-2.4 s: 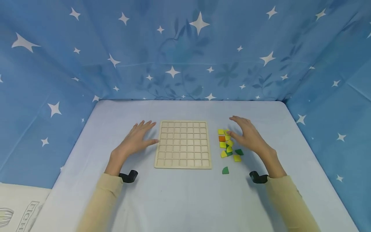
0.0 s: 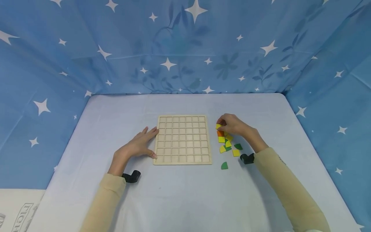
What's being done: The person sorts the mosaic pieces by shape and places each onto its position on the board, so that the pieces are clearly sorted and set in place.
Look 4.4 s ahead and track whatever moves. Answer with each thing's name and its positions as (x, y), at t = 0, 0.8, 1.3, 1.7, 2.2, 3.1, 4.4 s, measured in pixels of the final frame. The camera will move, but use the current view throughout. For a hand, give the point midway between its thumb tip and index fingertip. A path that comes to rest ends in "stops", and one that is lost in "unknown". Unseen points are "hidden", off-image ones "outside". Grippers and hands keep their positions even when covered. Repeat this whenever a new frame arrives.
yellow square tile: (219, 126) (219, 127) (220, 126) (220, 125) (220, 126) (207, 123) (175, 126)
right hand: (221, 127) (220, 126) (222, 127) (222, 127) (221, 125) (211, 123) (178, 126)

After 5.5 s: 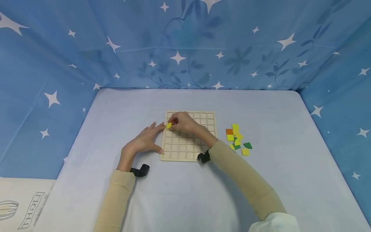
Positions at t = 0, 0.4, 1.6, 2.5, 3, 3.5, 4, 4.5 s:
right hand: (171, 126) (171, 127) (196, 130) (231, 132) (232, 133) (232, 133) (231, 132) (228, 129)

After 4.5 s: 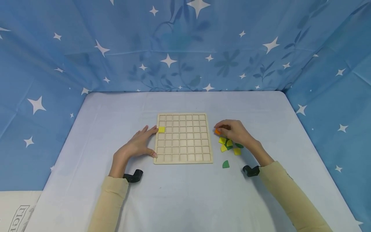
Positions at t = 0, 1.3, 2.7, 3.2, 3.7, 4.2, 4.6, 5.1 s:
orange square tile: (218, 131) (190, 128) (169, 129) stops
right hand: (220, 129) (193, 127) (171, 129) (170, 129) (172, 130) (177, 130) (186, 131) (201, 132)

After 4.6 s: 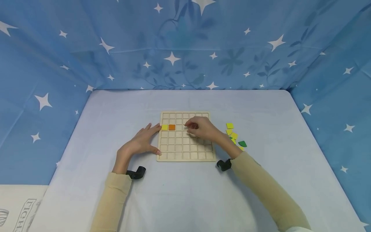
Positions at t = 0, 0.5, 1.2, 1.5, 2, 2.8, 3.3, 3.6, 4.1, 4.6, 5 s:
yellow square tile: (230, 126) (230, 126) (230, 126) (230, 126) (231, 126) (230, 125) (227, 122) (222, 122) (210, 121) (200, 121) (193, 121)
right hand: (189, 129) (204, 130) (228, 126) (233, 125) (233, 126) (232, 124) (230, 121) (226, 122) (214, 122) (204, 122) (197, 122)

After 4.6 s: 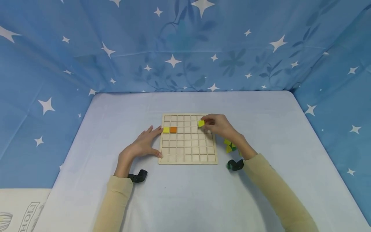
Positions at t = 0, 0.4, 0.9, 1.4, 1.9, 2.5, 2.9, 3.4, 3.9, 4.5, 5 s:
yellow square tile: (201, 123) (194, 123) (186, 127) (181, 129) stops
right hand: (205, 124) (198, 124) (189, 127) (183, 130) (182, 131) (192, 130) (209, 131) (228, 133) (230, 142) (230, 141) (227, 137)

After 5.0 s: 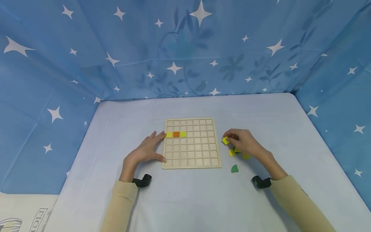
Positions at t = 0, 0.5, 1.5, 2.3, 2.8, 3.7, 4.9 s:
yellow square tile: (225, 140) (219, 135) (202, 132) (190, 133) stops
right hand: (229, 139) (223, 135) (206, 131) (193, 133) (193, 134) (209, 135) (244, 139)

